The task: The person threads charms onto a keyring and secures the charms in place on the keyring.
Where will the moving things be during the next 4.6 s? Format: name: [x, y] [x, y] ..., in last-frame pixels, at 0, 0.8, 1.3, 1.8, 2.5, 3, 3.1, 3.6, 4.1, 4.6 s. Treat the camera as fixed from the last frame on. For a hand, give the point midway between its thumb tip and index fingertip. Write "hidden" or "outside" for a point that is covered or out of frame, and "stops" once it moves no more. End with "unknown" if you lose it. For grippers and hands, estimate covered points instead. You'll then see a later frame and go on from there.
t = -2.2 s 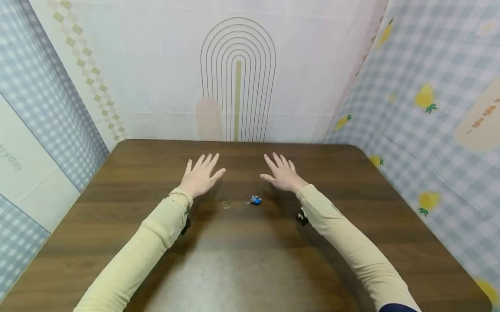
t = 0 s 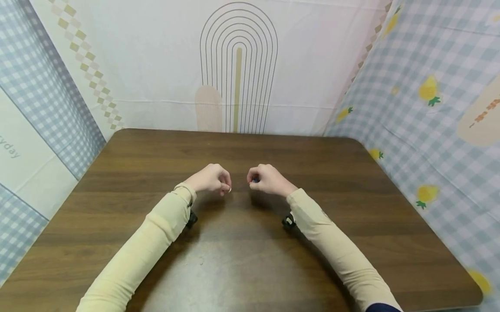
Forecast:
gold metal keyring: [228, 188] [240, 169] [241, 170] [242, 171] hidden hidden hidden hidden hidden hidden
left hand: [231, 190] [243, 171] stops

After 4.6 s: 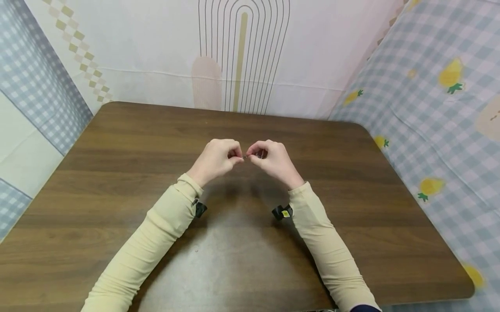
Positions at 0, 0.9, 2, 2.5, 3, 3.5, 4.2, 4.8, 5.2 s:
left hand: [244, 159] [244, 146] [242, 153] [244, 158] stops

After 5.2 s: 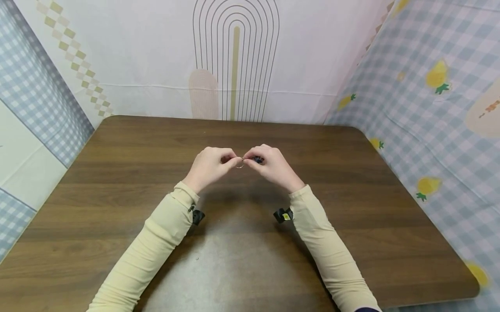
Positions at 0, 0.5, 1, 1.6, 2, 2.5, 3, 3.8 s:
gold metal keyring: [239, 163] [237, 161] [238, 160] [239, 162] [234, 155] [232, 161] [229, 177] [229, 186]
blue charm with short chain: [258, 159] [257, 160] [258, 159] [259, 159] [254, 155] [251, 160] [247, 176] [246, 184]
left hand: [241, 161] [240, 164] [236, 163] [240, 161] [235, 156] [231, 162] [228, 177] [227, 186]
right hand: [246, 162] [245, 163] [245, 161] [248, 160] [251, 156] [252, 157] [248, 173] [249, 179]

